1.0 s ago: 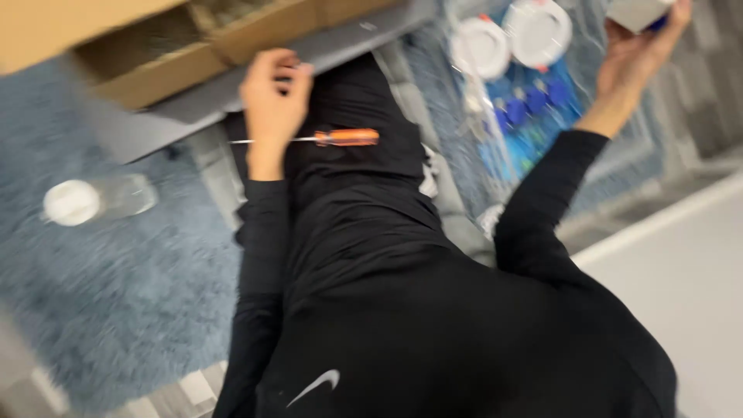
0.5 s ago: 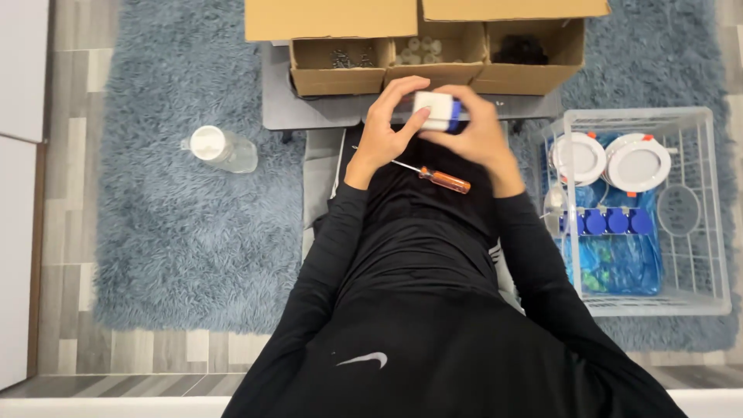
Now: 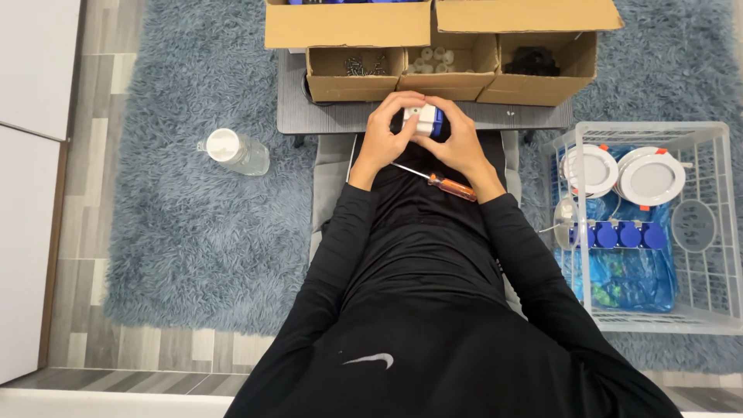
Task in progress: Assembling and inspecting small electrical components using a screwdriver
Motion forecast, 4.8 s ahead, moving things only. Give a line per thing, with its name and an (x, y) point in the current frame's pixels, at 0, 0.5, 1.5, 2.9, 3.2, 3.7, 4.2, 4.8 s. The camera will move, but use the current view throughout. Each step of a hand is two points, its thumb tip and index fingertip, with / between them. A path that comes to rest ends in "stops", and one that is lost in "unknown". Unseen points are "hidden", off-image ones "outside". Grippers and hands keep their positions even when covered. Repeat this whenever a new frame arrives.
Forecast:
left hand: (418, 116)/(426, 103) (431, 114)/(412, 107) (415, 116)/(423, 103) (441, 90)/(437, 86) (435, 134)/(436, 110) (424, 126)/(425, 105) stops
right hand: (410, 137)/(424, 100) (408, 139)/(425, 101) (409, 138)/(426, 101) (413, 139)/(428, 100) (428, 141)/(442, 95) (458, 138)/(463, 113) (459, 137)/(463, 117) (458, 184)/(456, 165)

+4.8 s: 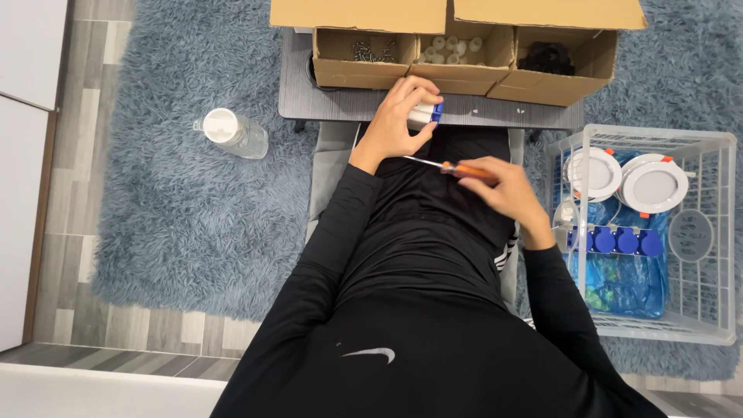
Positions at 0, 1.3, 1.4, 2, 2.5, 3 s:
orange-handled screwdriver: (452, 168) (521, 148) stops
right hand: (465, 184)/(464, 165) (552, 147)/(547, 138) (553, 146)/(547, 138) (552, 144)/(541, 143) (537, 152)/(535, 141) (535, 158)/(543, 141)

